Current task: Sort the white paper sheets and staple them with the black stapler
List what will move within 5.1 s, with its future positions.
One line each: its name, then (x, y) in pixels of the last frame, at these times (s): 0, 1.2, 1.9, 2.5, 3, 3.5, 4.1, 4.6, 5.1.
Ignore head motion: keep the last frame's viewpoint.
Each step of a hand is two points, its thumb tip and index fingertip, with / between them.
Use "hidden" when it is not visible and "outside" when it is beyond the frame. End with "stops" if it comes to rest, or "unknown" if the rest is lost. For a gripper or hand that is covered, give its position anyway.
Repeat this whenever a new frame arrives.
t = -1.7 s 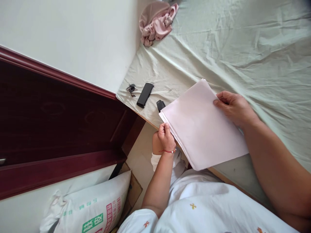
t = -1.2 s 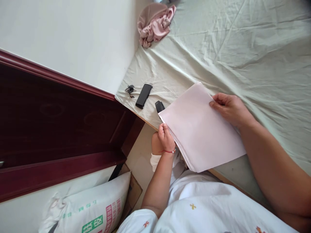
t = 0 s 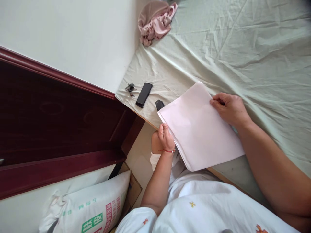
stack of white paper sheets: (200, 128) (200, 128) (201, 130) (200, 128) (201, 132) (202, 130) (201, 131) (172, 111) (176, 98)
left hand: (164, 123)/(167, 132) (164, 123)/(168, 131) (165, 123)/(168, 131) (165, 124)/(168, 132) (165, 123)/(169, 131) (166, 123)/(168, 131) (166, 123)/(169, 131) (142, 115)/(145, 118) (147, 112)/(151, 115)
right hand: (209, 102)/(211, 105) (207, 103)/(212, 110) (208, 105)/(210, 110) (210, 103)/(211, 108) (208, 106)/(209, 111) (207, 106)/(210, 111) (207, 106)/(209, 111) (202, 107)/(204, 93) (214, 103)/(196, 103)

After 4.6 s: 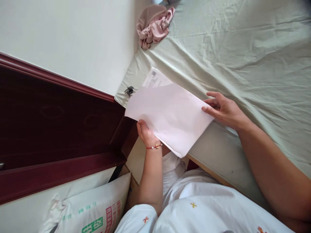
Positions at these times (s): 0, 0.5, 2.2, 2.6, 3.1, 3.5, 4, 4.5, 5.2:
stack of white paper sheets: (170, 113) (174, 101) (185, 113) (181, 105) (185, 147) (204, 146) (204, 142) (205, 142) (206, 141)
left hand: (140, 118)/(143, 121) (146, 115)/(150, 117) (166, 133)/(160, 134) (160, 126)/(160, 122) (156, 140)/(155, 146) (179, 131)/(170, 136) (172, 122)/(168, 130) (163, 108)/(155, 109) (166, 107)/(161, 108)
right hand: (200, 109)/(202, 95) (211, 106)/(194, 105) (205, 123)/(208, 116) (202, 123)/(202, 116) (207, 108)/(205, 94) (203, 127)/(203, 120) (201, 116)/(211, 120) (202, 116)/(211, 120) (207, 115)/(209, 117)

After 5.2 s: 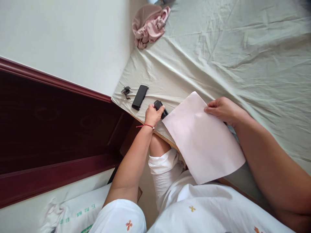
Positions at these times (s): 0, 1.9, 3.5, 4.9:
stack of white paper sheets: (203, 139) (206, 139) (205, 132) (210, 137)
left hand: (163, 107)/(158, 107) (161, 104)/(163, 98) (173, 127)/(173, 132) (163, 128)/(161, 126)

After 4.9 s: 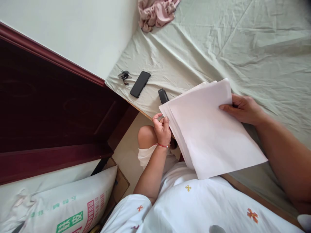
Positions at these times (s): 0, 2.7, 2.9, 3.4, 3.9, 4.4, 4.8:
stack of white paper sheets: (212, 129) (208, 124) (209, 123) (205, 126) (205, 126) (204, 127) (202, 125)
left hand: (166, 117)/(161, 115) (173, 119)/(163, 114) (172, 119)/(163, 113) (172, 118)/(159, 109) (173, 117)/(171, 119) (175, 118)/(173, 117) (172, 117)/(170, 113)

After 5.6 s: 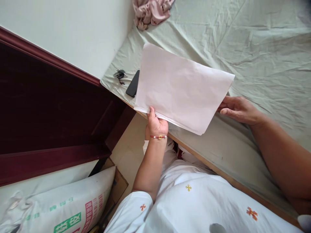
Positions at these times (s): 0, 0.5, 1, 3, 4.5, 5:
stack of white paper sheets: (181, 89) (199, 88) (202, 110) (196, 108) (201, 118) (201, 118)
left hand: (149, 102)/(154, 98) (157, 110)/(151, 105) (161, 115)/(157, 110) (166, 116)/(165, 128) (176, 115)/(168, 122) (178, 117)/(168, 122)
right hand: (218, 114)/(208, 106) (224, 103)/(227, 97) (222, 116)/(224, 109) (228, 100)/(236, 77) (207, 97)/(215, 103) (207, 98)/(215, 103)

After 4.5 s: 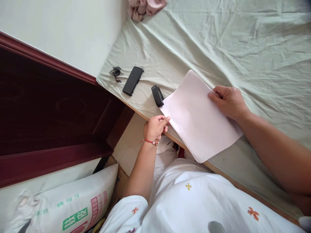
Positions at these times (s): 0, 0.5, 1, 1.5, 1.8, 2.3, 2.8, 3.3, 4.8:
left hand: (174, 115)/(167, 122) (177, 116)/(166, 122) (175, 116)/(167, 121) (168, 113)/(165, 116) (160, 106)/(151, 100) (158, 101)/(155, 96) (161, 103)/(157, 98) (158, 105)/(148, 97) (156, 109)/(156, 108)
right hand: (207, 95)/(216, 101) (207, 96)/(216, 101) (209, 95)/(215, 100) (211, 95)/(215, 100) (212, 95)/(216, 100) (213, 94)/(218, 99) (214, 93)/(218, 99) (206, 99)/(211, 103) (207, 99)/(217, 99)

